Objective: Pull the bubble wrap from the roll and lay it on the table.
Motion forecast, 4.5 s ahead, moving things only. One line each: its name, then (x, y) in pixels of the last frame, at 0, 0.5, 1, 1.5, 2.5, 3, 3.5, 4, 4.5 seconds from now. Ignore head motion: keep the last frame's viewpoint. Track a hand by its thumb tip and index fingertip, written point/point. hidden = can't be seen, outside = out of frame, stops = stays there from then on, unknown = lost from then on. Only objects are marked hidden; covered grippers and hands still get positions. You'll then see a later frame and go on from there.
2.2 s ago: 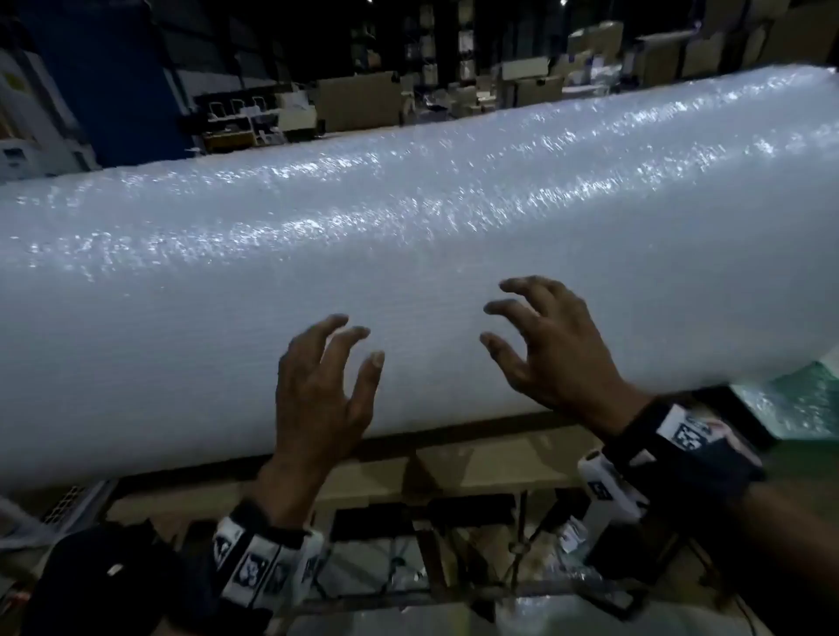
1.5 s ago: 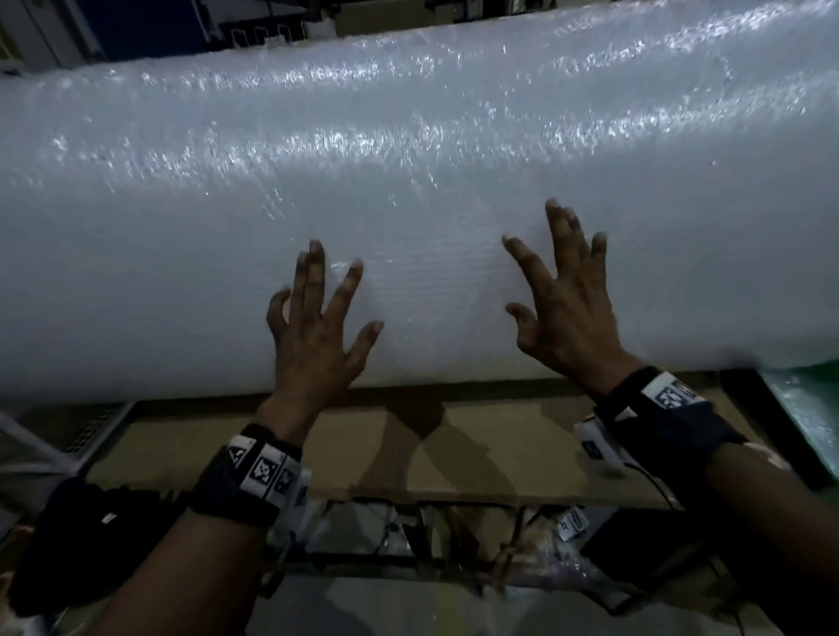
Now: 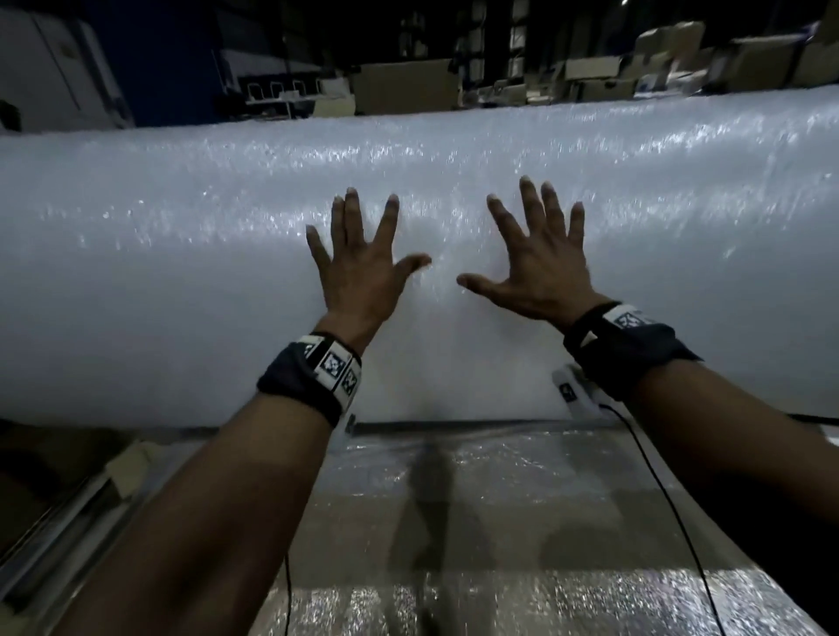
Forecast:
large bubble wrap roll: (426, 269) (424, 244) (452, 254) (524, 308) stops
long bubble wrap sheet: (472, 538) (472, 538) (472, 538) (472, 538) (477, 558) (465, 554) outside outside outside
left hand: (428, 253)/(389, 197) (447, 232)/(400, 167) (441, 251)/(415, 193) (499, 518)/(489, 465) outside outside outside outside (442, 546)/(433, 547)
right hand: (464, 276)/(497, 198) (452, 374)/(472, 325) (503, 595)/(514, 564) outside outside outside outside outside outside

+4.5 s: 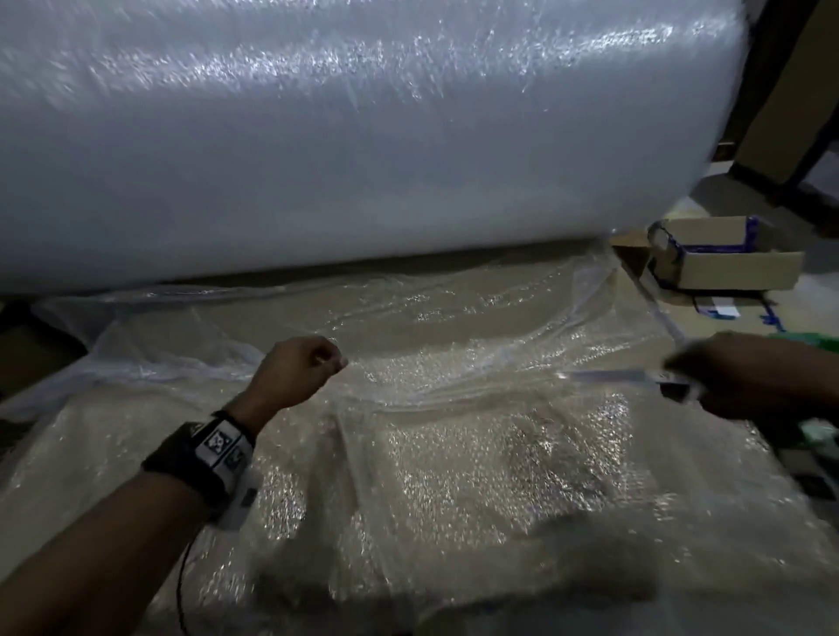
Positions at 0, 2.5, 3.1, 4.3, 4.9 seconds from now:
long bubble wrap sheet: (393, 439) (496, 391) (470, 397) (501, 403) (406, 415)
pink-handled scissors: (649, 378) (678, 361) (631, 377) (604, 287) (419, 347)
left hand: (344, 361)/(338, 363) (538, 325)/(516, 310) (495, 348)/(482, 318) (532, 298)/(508, 275) (279, 344)/(265, 335)
right hand: (685, 389)/(661, 393) (723, 397)/(678, 360) (652, 395)/(630, 368) (617, 298)/(620, 295) (453, 374)/(420, 351)

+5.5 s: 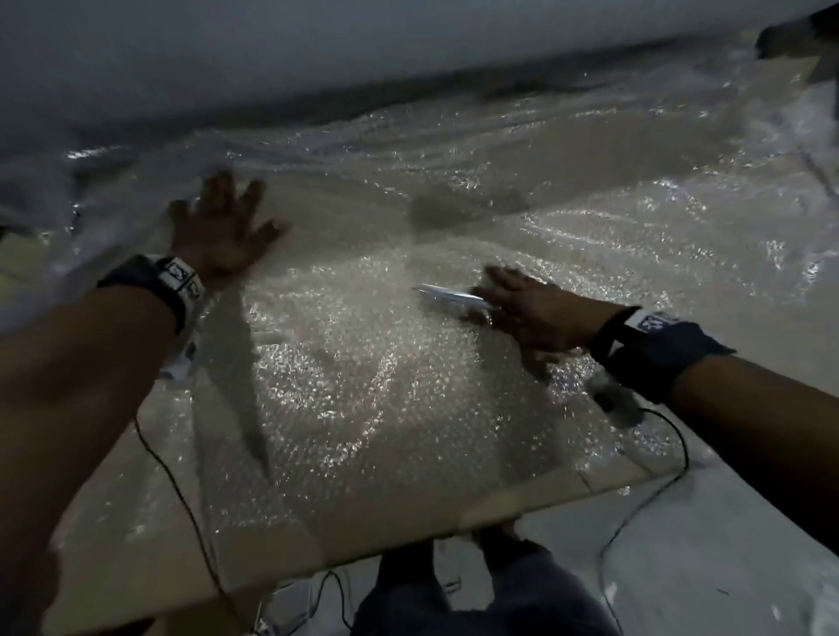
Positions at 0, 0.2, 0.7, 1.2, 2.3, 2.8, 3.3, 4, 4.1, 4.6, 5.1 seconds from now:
long bubble wrap sheet: (446, 302) (404, 307) (452, 330) (472, 325) (371, 309) (410, 313) (462, 292) (663, 264) (665, 263) (675, 254) (650, 262)
pink-handled scissors: (477, 303) (475, 309) (377, 445) (374, 413) (283, 415) (283, 420) (608, 239) outside outside outside outside
left hand: (281, 224)/(255, 181) (276, 228)/(256, 187) (219, 521)/(166, 456) (143, 402)/(124, 371) (109, 232)/(106, 210) (92, 358)/(60, 318) (330, 239)/(310, 176) (782, 163)/(720, 137) (757, 166)/(708, 138) (741, 151)/(702, 115) (799, 175)/(767, 142)
right hand: (502, 327)/(475, 283) (500, 332)/(477, 284) (411, 458)/(371, 414) (436, 416)/(362, 390) (312, 416)/(257, 389) (314, 419)/(261, 400) (655, 287)/(620, 240) outside outside outside outside

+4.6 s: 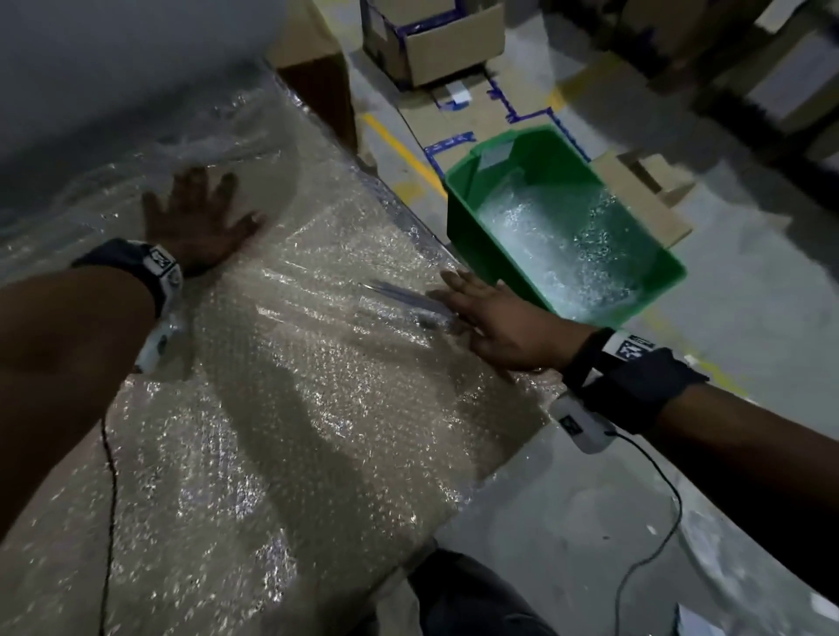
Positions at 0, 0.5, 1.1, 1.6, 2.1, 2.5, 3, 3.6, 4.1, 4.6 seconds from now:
long bubble wrap sheet: (249, 361) (257, 364) (243, 362) (236, 364) (165, 406) stops
pink-handled scissors: (433, 306) (488, 286) (470, 297) (471, 357) (317, 196) (312, 226) (285, 214) (88, 505) (60, 542) (120, 542)
left hand: (263, 216)/(231, 176) (330, 222)/(310, 185) (308, 229)/(290, 180) (328, 206)/(299, 162) (233, 286)/(202, 236) (192, 329)/(158, 271) (170, 382)/(117, 319) outside outside (477, 267)/(436, 237)
right hand: (465, 332)/(434, 286) (507, 319)/(481, 267) (504, 334)/(470, 285) (501, 373)/(467, 330) (349, 225)/(322, 182) (342, 243)/(316, 214) (324, 245)/(300, 210) (124, 544)/(113, 496) (94, 603)/(101, 537) (596, 252)/(588, 237)

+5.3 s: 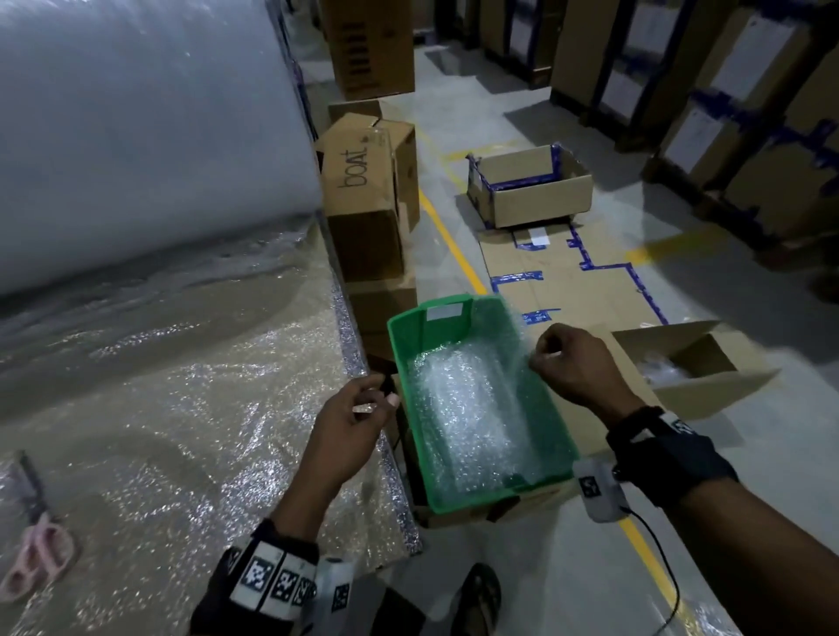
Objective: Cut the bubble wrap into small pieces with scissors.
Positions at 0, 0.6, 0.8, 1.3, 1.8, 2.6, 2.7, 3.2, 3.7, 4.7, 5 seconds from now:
small bubble wrap piece: (505, 380) (277, 417) (207, 436) (100, 416) (276, 469) (312, 462) (322, 471) (325, 485) (325, 475) (312, 471) (315, 469)
left hand: (394, 395)/(383, 378) (240, 410)/(256, 387) (170, 434)/(176, 392) outside (167, 430)/(169, 399) (227, 382)/(225, 356) (239, 387)/(229, 359) (235, 413)/(230, 392) (236, 405)/(232, 392) (227, 389)/(230, 382) (231, 384)/(230, 382)
right hand: (534, 362)/(542, 362) (213, 560)/(176, 538) outside/(101, 603) (77, 526)/(140, 421) (302, 486)/(326, 471) (334, 501)/(372, 462) (340, 500)/(378, 457) (365, 485)/(384, 441) (365, 461)/(378, 428) (397, 552)/(413, 571) (404, 560)/(425, 556)

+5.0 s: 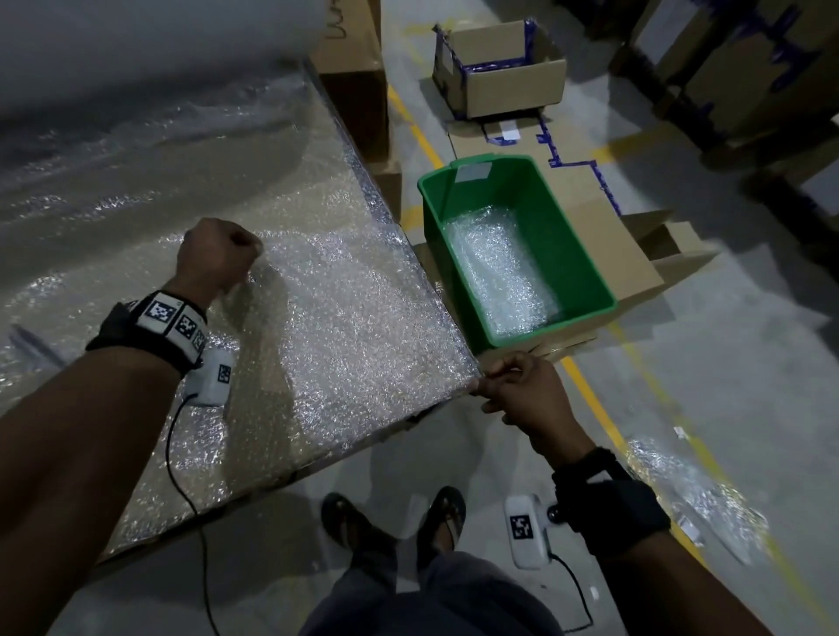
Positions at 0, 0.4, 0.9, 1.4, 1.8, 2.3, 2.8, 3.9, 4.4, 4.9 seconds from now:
small bubble wrap piece: (361, 328) (369, 330) (367, 326) (374, 329) (372, 331) (370, 331) (371, 332) (361, 323) (366, 323) (347, 338)
left hand: (258, 246)/(254, 245) (266, 249)/(265, 249) (265, 250)/(265, 243) (251, 322)/(241, 305) (325, 437)/(308, 433) (317, 419)/(314, 435) (322, 430)/(309, 430) (389, 401)/(349, 345) (389, 399)/(350, 345) (63, 438)/(59, 435)
right hand: (475, 383)/(494, 378) (474, 379)/(490, 373) (482, 369)/(487, 382) (483, 364)/(493, 378) (488, 376)/(492, 377) (483, 370)/(488, 377) (476, 375)/(485, 375) (381, 206)/(398, 221) (392, 220)/(400, 218) (343, 296)/(352, 297)

